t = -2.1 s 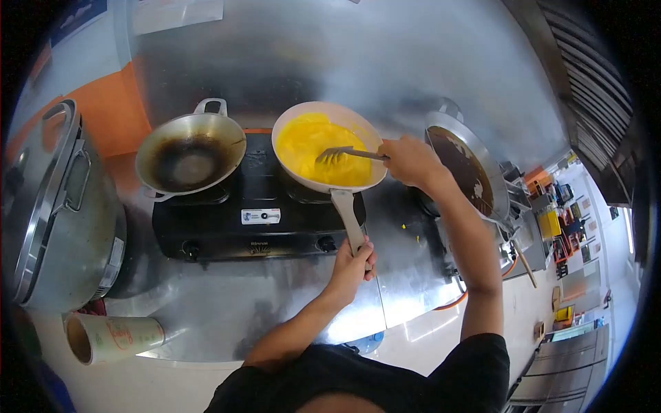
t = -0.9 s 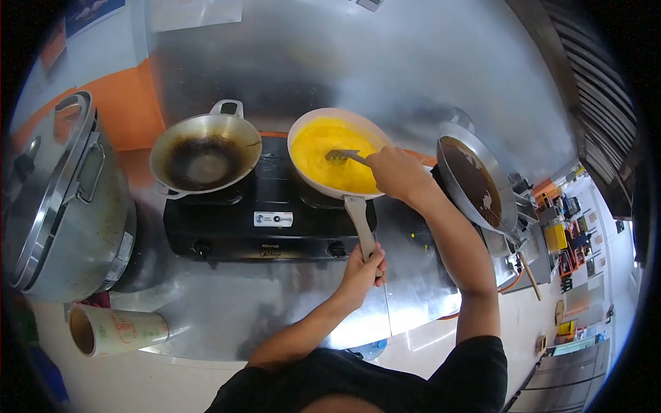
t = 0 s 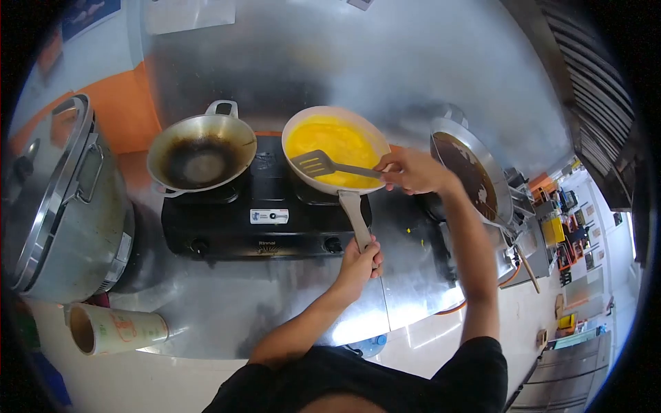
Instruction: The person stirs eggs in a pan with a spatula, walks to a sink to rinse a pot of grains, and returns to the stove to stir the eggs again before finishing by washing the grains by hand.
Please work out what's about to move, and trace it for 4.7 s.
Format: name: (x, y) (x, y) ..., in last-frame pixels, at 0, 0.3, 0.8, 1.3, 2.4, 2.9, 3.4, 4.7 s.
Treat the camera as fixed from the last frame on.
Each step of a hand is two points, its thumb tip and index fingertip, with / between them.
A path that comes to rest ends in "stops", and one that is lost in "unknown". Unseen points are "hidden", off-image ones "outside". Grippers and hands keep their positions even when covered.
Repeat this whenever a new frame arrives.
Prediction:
gray slotted spatula: (341, 167) (331, 142) (374, 145) (345, 154) hidden (357, 126) (354, 134) (371, 139)
right hand: (386, 179)/(382, 174) (349, 159)/(351, 156) (427, 148)/(422, 141) (378, 167)/(374, 165) (359, 153)/(358, 152) (388, 138)/(382, 131) (386, 134)/(377, 130) (408, 139)/(409, 137)

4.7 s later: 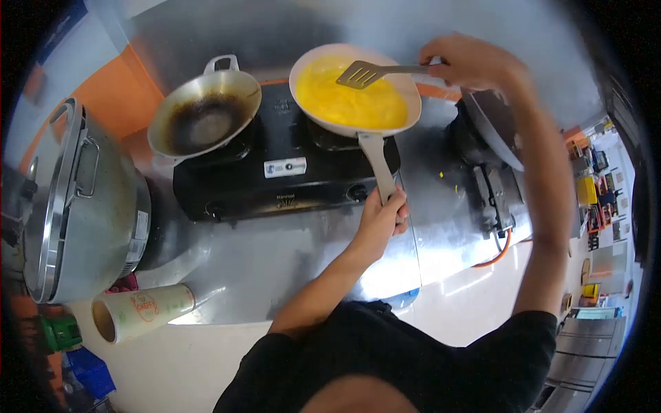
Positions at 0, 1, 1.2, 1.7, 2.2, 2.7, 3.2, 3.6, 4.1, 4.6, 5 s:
gray slotted spatula: (388, 70) (369, 76) (373, 107) (350, 76) (412, 110) (362, 80) (403, 83) (382, 97) (370, 66) (361, 113) (338, 69)
right hand: (434, 69)/(434, 67) (402, 81)/(408, 84) (424, 111)/(424, 112) (366, 88)/(371, 87) (464, 101)/(458, 95) (391, 87)/(386, 87) (454, 75)/(453, 71) (418, 107)/(415, 102) (407, 66)/(401, 60) (408, 118)/(404, 116) (366, 81)/(361, 78)

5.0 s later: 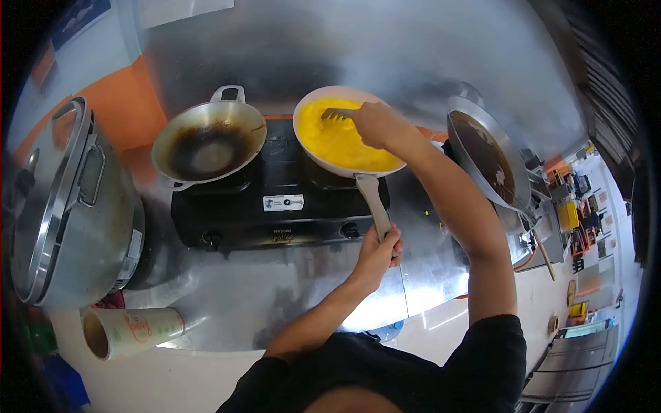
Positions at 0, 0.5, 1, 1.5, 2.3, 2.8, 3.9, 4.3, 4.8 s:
gray slotted spatula: (342, 114) (390, 143) (346, 125) (386, 113) (346, 120) (348, 127) (383, 106) (408, 159) (376, 133)
right hand: (366, 126)/(362, 123) (451, 138)/(442, 134) (374, 140)/(372, 135) (432, 121)/(429, 115) (375, 131)/(371, 126) (332, 101)/(332, 66) (414, 119)/(416, 114) (449, 159)/(439, 151) (403, 150)/(395, 144)

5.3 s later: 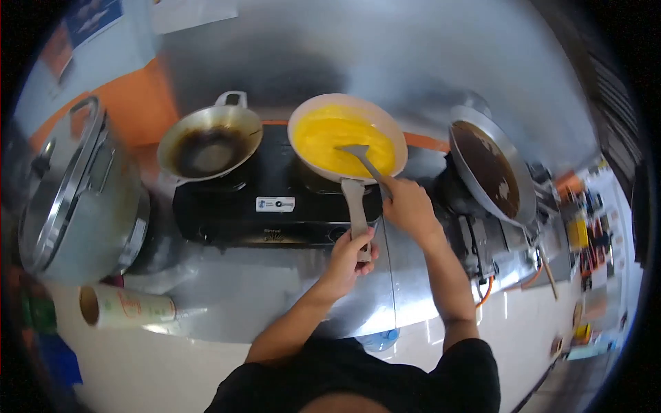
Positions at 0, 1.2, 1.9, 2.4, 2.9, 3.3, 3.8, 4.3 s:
left hand: (367, 228)/(366, 231) outside (93, 392)/(96, 394) (86, 388)/(86, 387) (76, 399)/(78, 399) unknown
right hand: (393, 196)/(387, 181) (98, 369)/(101, 369) (72, 300)/(76, 302) (80, 279)/(81, 279) unknown

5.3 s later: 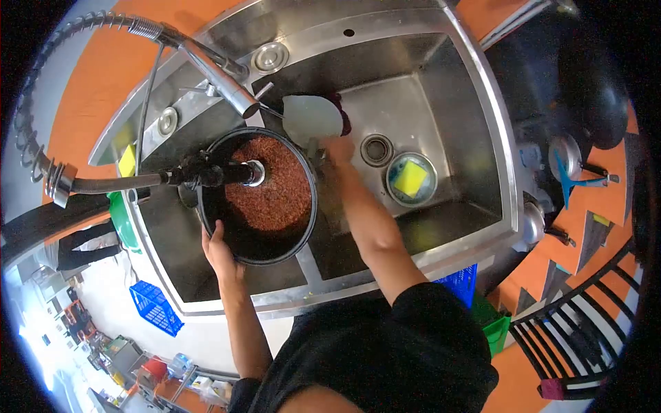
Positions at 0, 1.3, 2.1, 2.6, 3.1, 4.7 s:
black pot of red grains: (258, 196) (259, 185) (254, 195) (254, 206) (262, 187) (335, 131)
black faucet sprayer on spring hose: (219, 173) (219, 173) (219, 173) (187, 191) (231, 166) (271, 167)
translucent plastic jug: (313, 122) (418, 104) stops
dark red cloth: (342, 116) (350, 101) hidden hidden (385, 114) (385, 114)
chrome faucet spout: (219, 78) (219, 78) (227, 54) (181, 75) stops
brown scouring pad: (333, 204) (333, 204) hidden hidden hidden (364, 211)
left hand: (220, 219)/(215, 207) (217, 218)/(214, 211) (216, 218)/(224, 215) (217, 218)/(223, 212) (243, 226)/(239, 211) (322, 160)/(311, 162)
right hand: (330, 142)/(336, 143) (328, 124)/(327, 110) (254, 76)/(267, 45) unknown

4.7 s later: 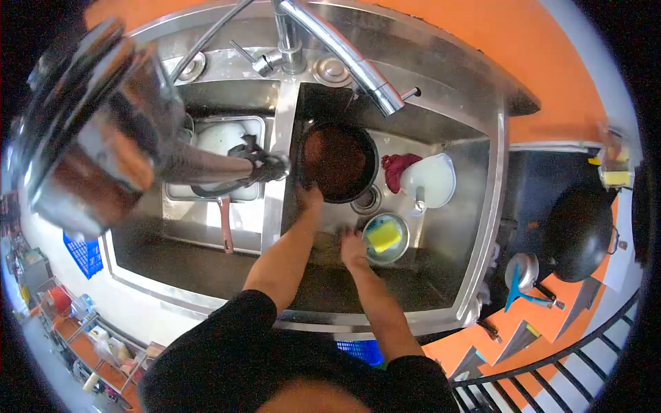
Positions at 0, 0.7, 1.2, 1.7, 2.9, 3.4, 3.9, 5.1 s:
black pot of red grains: (338, 162) (332, 230) (332, 230) (332, 230) hidden hidden hidden hidden
black faucet sprayer on spring hose: (260, 165) (302, 155) (392, 133) (393, 120) hidden hidden hidden hidden
brown scouring pad: (328, 248) (324, 292) (324, 292) (324, 292) hidden hidden hidden hidden
left hand: (313, 183)/(300, 180) (308, 190)/(269, 148) (398, 171)/(390, 134) (370, 160)/(366, 127) (202, 362)/(205, 361) (144, 366)/(147, 366) (107, 358)/(109, 357) (72, 376)/(73, 375)

